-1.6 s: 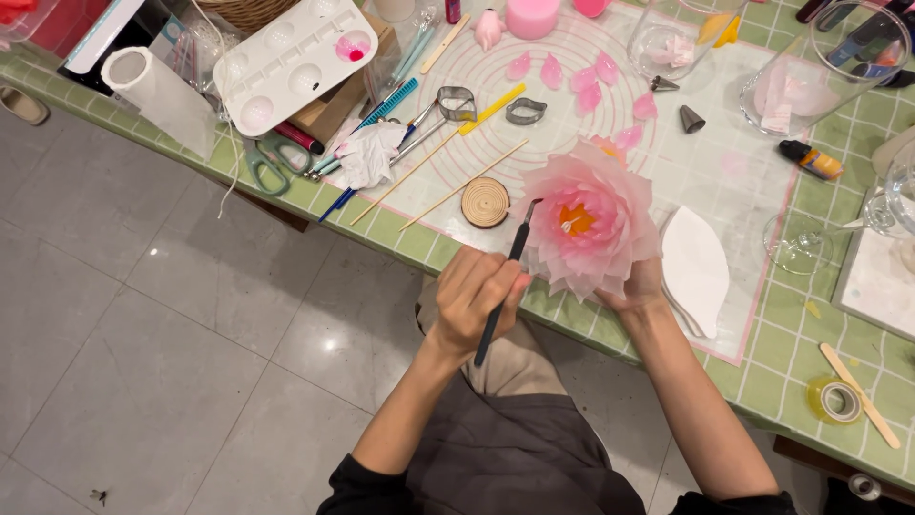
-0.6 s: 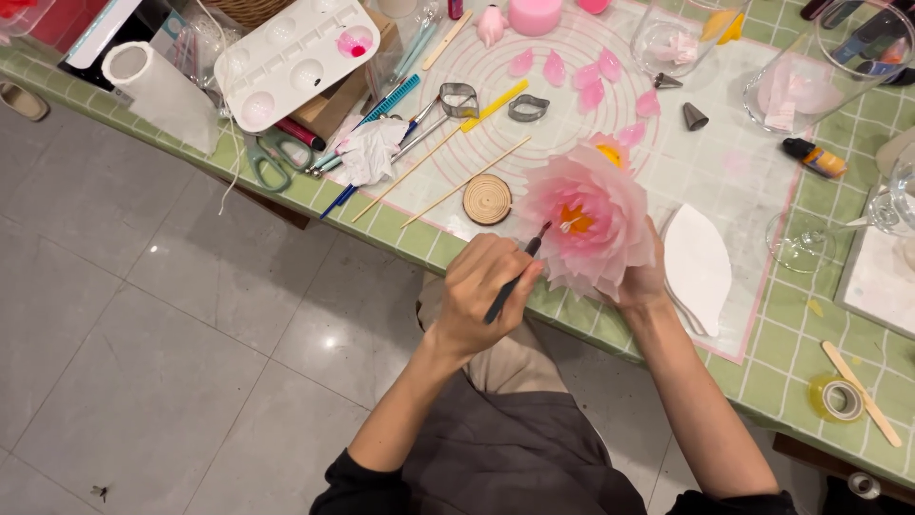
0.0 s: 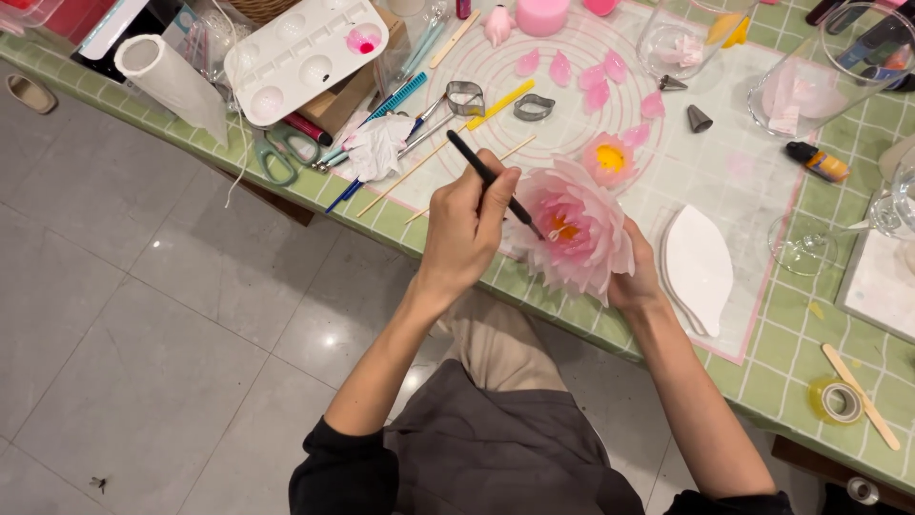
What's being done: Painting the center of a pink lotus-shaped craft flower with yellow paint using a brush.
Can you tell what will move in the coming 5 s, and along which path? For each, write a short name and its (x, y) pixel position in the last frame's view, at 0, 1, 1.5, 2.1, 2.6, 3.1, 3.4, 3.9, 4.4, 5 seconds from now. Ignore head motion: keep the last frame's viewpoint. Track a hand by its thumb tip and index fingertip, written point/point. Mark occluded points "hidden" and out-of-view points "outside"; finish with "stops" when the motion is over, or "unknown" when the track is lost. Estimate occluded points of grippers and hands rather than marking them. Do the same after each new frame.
large pink lotus craft flower: (569, 227) (607, 211) (602, 207) (598, 206) (600, 206) (600, 207) (599, 208) (602, 208) (597, 201) (605, 208)
black-handled paintbrush: (495, 185) (522, 236) (547, 249) (551, 253) (512, 234) (515, 227) (534, 234) (536, 246) (568, 253) (519, 202)
left hand: (515, 174)/(507, 190) (550, 233)/(537, 227) (580, 255)/(557, 243) (583, 251)/(560, 244) (534, 224)/(523, 226) (536, 207)/(524, 215) (557, 220)/(543, 227) (562, 237)/(548, 232) (592, 255)/(572, 251) (535, 198)/(530, 196)
right hand: (618, 212)/(582, 197) (623, 202)/(596, 167) (635, 203)/(598, 178) (648, 198)/(602, 178) (652, 202)/(592, 173) (647, 200)/(591, 173) (647, 200)/(593, 177) (637, 198)/(592, 174) (631, 205)/(595, 185) (632, 197)/(595, 168)

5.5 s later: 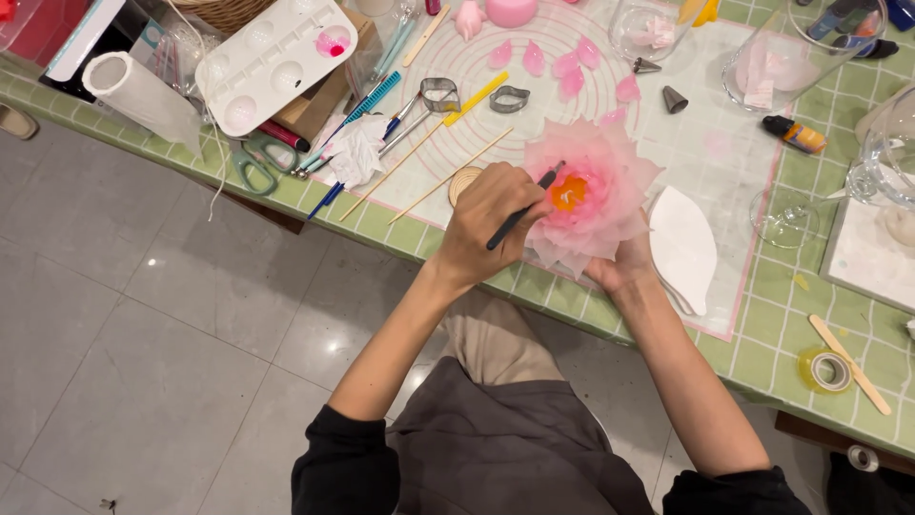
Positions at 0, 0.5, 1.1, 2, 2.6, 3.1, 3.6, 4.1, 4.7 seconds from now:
black-handled paintbrush: (525, 206) (515, 209) (499, 187) (519, 179) (525, 153) (534, 161) (543, 181) (542, 219) (556, 241)
left hand: (551, 204)/(539, 199) (546, 208)/(531, 201) (531, 176)/(516, 179) (543, 174)/(534, 171) (545, 140)/(534, 152) (561, 158)/(538, 164) (572, 178)/(551, 172) (566, 227)/(552, 216) (581, 241)/(564, 234)

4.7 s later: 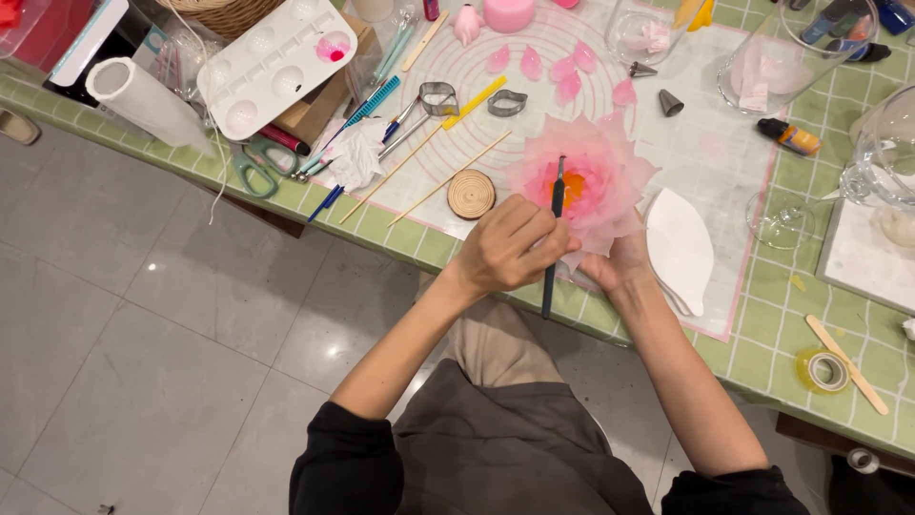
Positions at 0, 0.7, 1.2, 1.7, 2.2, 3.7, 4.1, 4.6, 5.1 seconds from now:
black-handled paintbrush: (553, 237) (532, 221) (544, 205) (540, 208) (529, 216) (526, 232) (533, 229) (535, 219) (540, 218)
left hand: (578, 238)/(561, 231) (559, 216)/(544, 210) (569, 202)/(554, 198) (565, 206)/(551, 202) (556, 204)/(544, 205) (545, 219)/(539, 222) (550, 217)/(543, 220) (559, 207)/(551, 213) (555, 203)/(550, 209)
right hand: (611, 180)/(575, 168) (622, 183)/(577, 168) (615, 191)/(575, 178) (621, 194)/(577, 183) (616, 194)/(576, 181) (619, 199)/(575, 185) (615, 192)/(571, 180) (610, 191)/(571, 175) (613, 199)/(582, 175)

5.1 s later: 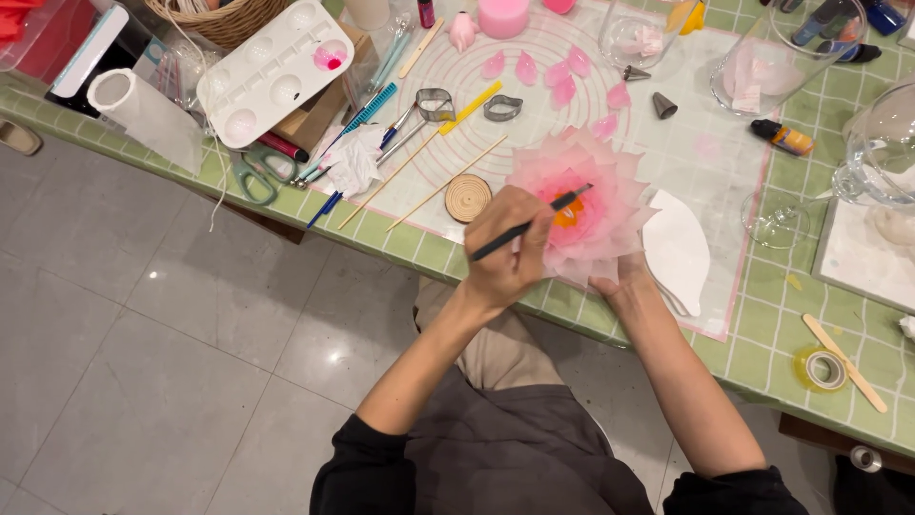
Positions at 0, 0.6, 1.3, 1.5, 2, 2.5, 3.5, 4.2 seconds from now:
black-handled paintbrush: (532, 222) (535, 226) (526, 213) (538, 211) (513, 201) (522, 205) (546, 234) (568, 244)
left hand: (547, 207)/(542, 213) (556, 212)/(551, 217) (547, 202)/(543, 211) (557, 199)/(553, 207) (533, 188)/(531, 197) (538, 191)/(534, 200) (572, 223)/(559, 222) (604, 233)/(575, 226)
right hand: (606, 201)/(576, 178) (619, 194)/(582, 184) (611, 198)/(579, 186) (607, 200)/(575, 189) (616, 269)/(584, 256) (595, 195)/(560, 186) stops

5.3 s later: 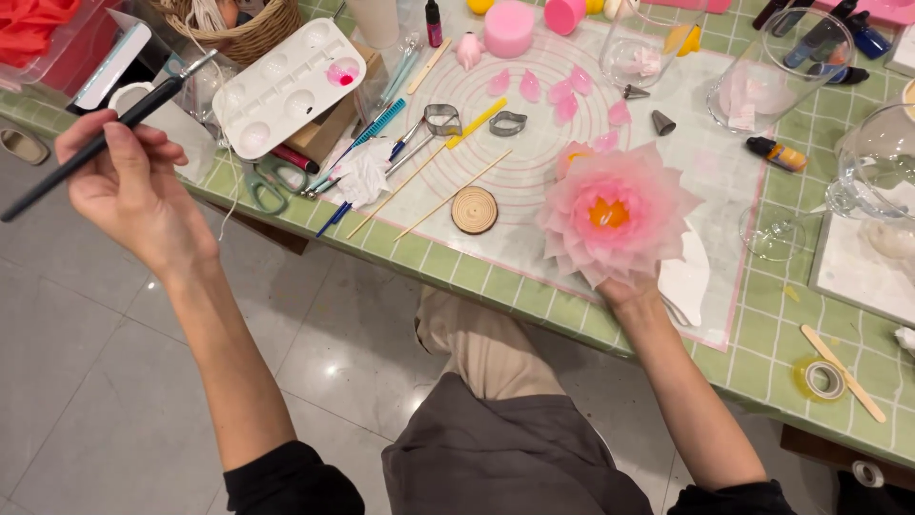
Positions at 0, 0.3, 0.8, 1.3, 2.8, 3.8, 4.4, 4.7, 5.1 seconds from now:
large pink lotus craft flower: (615, 213) (605, 208) (630, 187) (601, 181) (605, 265) stops
black-handled paintbrush: (112, 134) (117, 97) (179, 74) (185, 23) (265, 45) (518, 212) (546, 242) (547, 250) (549, 252)
left hand: (112, 123)/(110, 119) (108, 89)/(124, 95) (171, 60)/(175, 55) (185, 14)/(194, 20) (271, 33)/(268, 36) (545, 213)/(540, 210) (571, 243)/(562, 233) (572, 248)/(563, 240) (575, 249)/(565, 242)
right hand: (611, 196)/(585, 167) (566, 228)/(587, 164) (654, 185)/(625, 155) (617, 168)/(572, 148) (611, 253)/(582, 229) (633, 240)/(593, 222) (626, 240)/(587, 228) (624, 243)/(590, 229) (615, 252)/(592, 229)

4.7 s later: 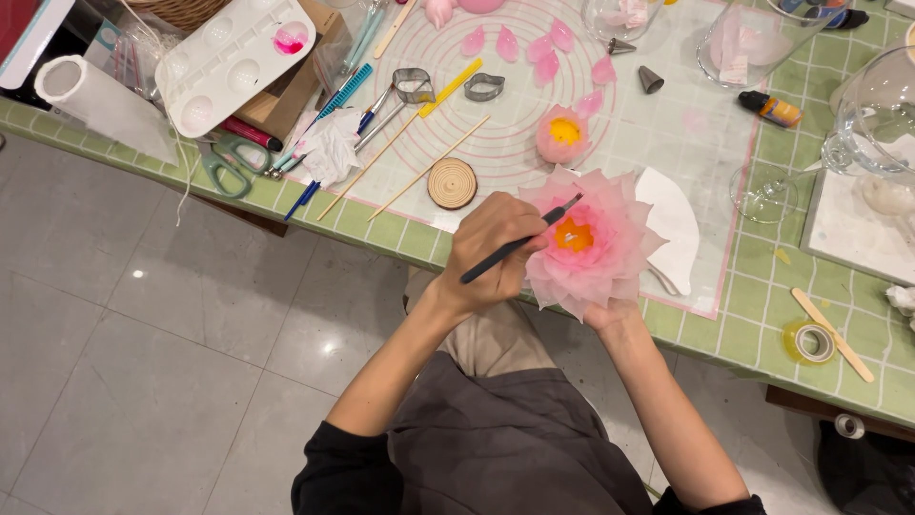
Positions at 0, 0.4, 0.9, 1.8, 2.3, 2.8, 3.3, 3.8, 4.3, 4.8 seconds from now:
large pink lotus craft flower: (583, 239) (587, 237) (586, 237) (573, 253) (574, 257) (574, 256) (574, 248) (578, 240) stops
black-handled paintbrush: (522, 237) (523, 239) (531, 250) (484, 251) (483, 248) (515, 270) (519, 288) (522, 270) (543, 273) (547, 274)
left hand: (548, 234)/(538, 226) (551, 235)/(540, 228) (558, 244)/(545, 233) (516, 245)/(504, 236) (512, 242)/(502, 238) (542, 264)/(529, 255) (551, 281)/(536, 269) (550, 262)/(536, 255) (565, 268)/(551, 261) (570, 270)/(554, 261)
right hand: (608, 220)/(573, 207) (600, 231)/(575, 207) (564, 262)/(574, 210) (599, 226)/(573, 204) (600, 227)/(570, 213) (586, 235)/(568, 214) (589, 253)/(574, 200) (609, 218)/(570, 200) (610, 224)/(578, 208) (596, 269)/(587, 207)

